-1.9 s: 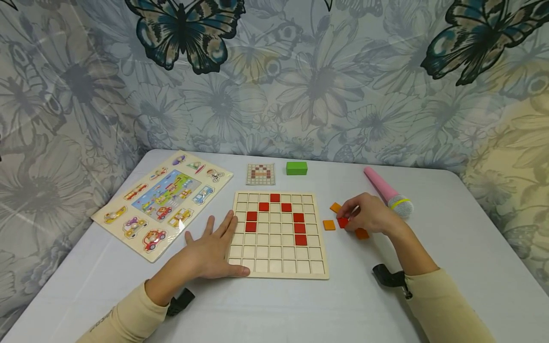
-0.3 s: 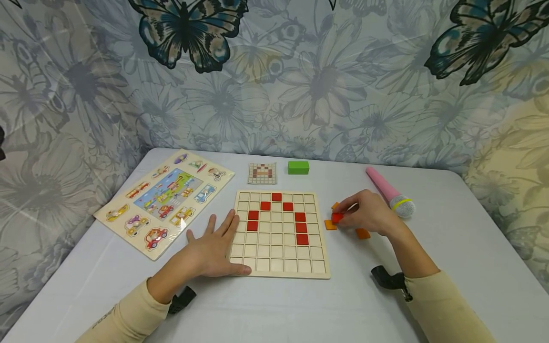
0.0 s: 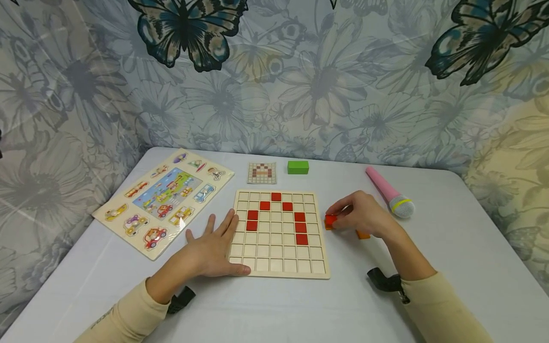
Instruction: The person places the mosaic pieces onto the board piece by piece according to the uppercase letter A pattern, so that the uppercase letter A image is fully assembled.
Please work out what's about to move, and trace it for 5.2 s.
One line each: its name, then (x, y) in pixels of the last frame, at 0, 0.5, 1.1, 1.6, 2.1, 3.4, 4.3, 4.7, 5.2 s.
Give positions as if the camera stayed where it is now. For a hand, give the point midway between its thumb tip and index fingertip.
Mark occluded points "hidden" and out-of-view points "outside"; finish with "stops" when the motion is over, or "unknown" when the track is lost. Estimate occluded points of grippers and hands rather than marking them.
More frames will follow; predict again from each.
red square mosaic tile: (330, 220) (314, 226) (281, 229) (262, 234) (254, 236) stops
right hand: (338, 221) (320, 228) (287, 233) (267, 238) (263, 239) (269, 232) (320, 214) (332, 215) (335, 221)

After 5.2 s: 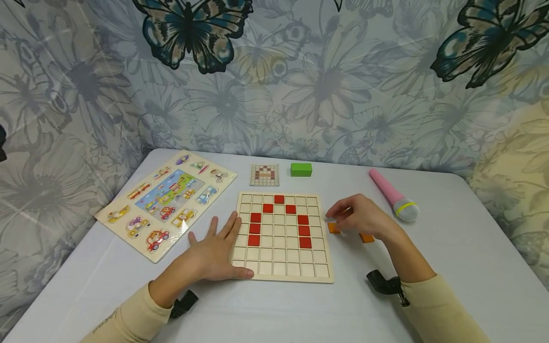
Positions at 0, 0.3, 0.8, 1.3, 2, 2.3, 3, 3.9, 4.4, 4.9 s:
orange square mosaic tile: (334, 228) (334, 228) (334, 228) (333, 226) (331, 223) (330, 222) (309, 223) (279, 230) (271, 230) (268, 229)
right hand: (339, 223) (340, 228) (341, 230) (340, 229) (338, 226) (336, 225) (314, 226) (286, 233) (280, 233) (276, 232)

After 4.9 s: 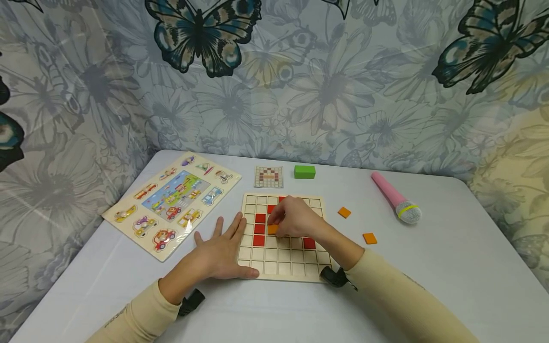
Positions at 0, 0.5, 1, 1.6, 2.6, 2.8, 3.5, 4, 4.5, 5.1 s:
right hand: (280, 232) (281, 232) (281, 232) (284, 225) (332, 204) (340, 203) (349, 209) (351, 215) stops

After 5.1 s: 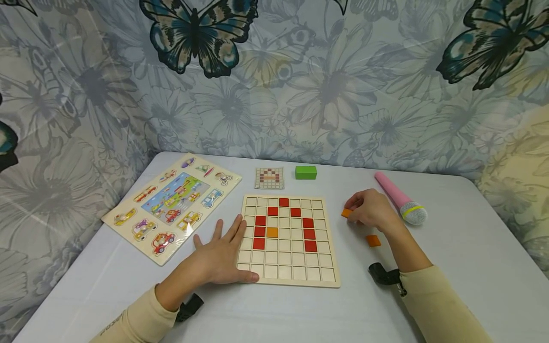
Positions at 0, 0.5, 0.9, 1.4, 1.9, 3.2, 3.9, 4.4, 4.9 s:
orange square mosaic tile: (347, 213) (345, 212) (343, 211) (339, 212) (329, 217) (293, 228) (286, 231) stops
right hand: (355, 216) (353, 213) (350, 213) (345, 214) (336, 218) (300, 231) (294, 233) stops

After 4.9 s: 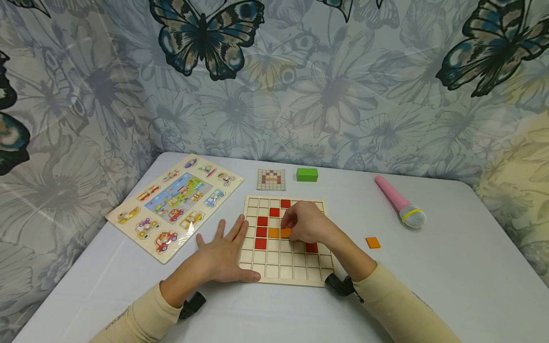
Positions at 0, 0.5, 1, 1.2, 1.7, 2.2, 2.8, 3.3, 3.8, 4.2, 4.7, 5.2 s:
right hand: (295, 236) (293, 237) (297, 234) (301, 232) (322, 231) (348, 231) (372, 231) (381, 238) (381, 243) stops

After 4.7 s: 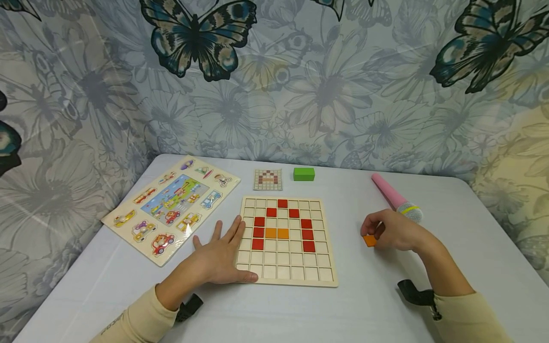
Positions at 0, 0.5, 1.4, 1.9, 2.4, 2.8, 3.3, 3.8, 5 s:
orange square mosaic tile: (371, 240) (368, 239) (367, 237) (363, 233) (350, 223) (332, 218) (311, 216) (299, 225) (296, 232)
right hand: (380, 244) (378, 243) (376, 242) (371, 236) (357, 226) (340, 219) (319, 219) (307, 228) (305, 235)

